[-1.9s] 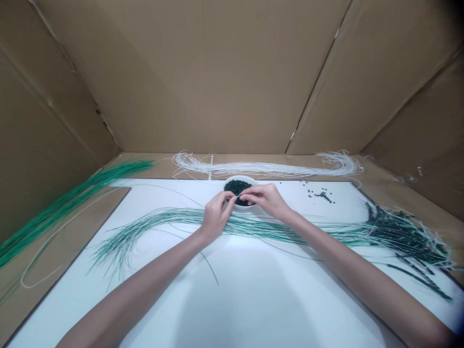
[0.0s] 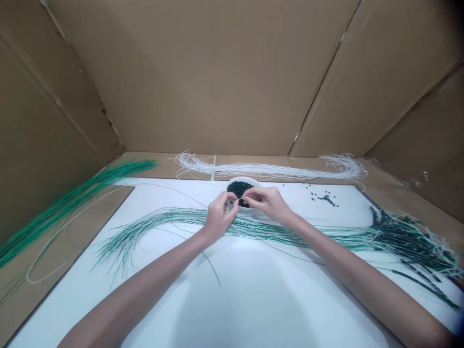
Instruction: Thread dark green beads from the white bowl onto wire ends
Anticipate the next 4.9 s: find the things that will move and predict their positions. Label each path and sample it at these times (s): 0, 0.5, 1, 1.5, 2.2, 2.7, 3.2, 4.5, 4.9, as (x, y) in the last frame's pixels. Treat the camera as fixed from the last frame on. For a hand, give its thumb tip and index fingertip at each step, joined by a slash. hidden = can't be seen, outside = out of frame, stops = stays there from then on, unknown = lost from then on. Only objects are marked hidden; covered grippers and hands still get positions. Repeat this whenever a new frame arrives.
right hand: (245, 199)/(244, 201) (246, 197)/(246, 193) (240, 199)/(235, 193) (241, 195)/(238, 194) (242, 194)/(237, 195) (245, 195)/(240, 192) (245, 196)/(242, 193) (245, 195)/(243, 197) (245, 195)/(242, 197)

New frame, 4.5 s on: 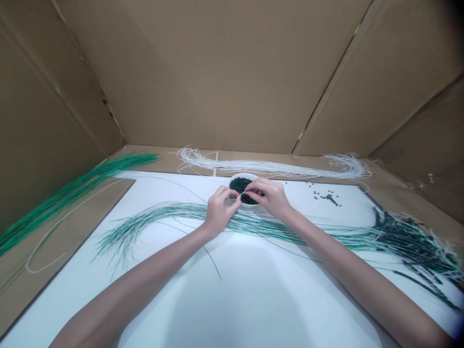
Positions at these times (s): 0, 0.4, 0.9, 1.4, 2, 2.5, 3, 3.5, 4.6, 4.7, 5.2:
right hand: (248, 192)/(246, 193) (248, 191)/(245, 193) (245, 195)/(243, 194) (246, 193)/(243, 192) (246, 192)/(243, 191) (247, 192)/(242, 190) (246, 191)/(244, 194) (248, 190)/(244, 183) (247, 194)/(244, 194) (248, 191)/(244, 192) (248, 192)/(246, 191)

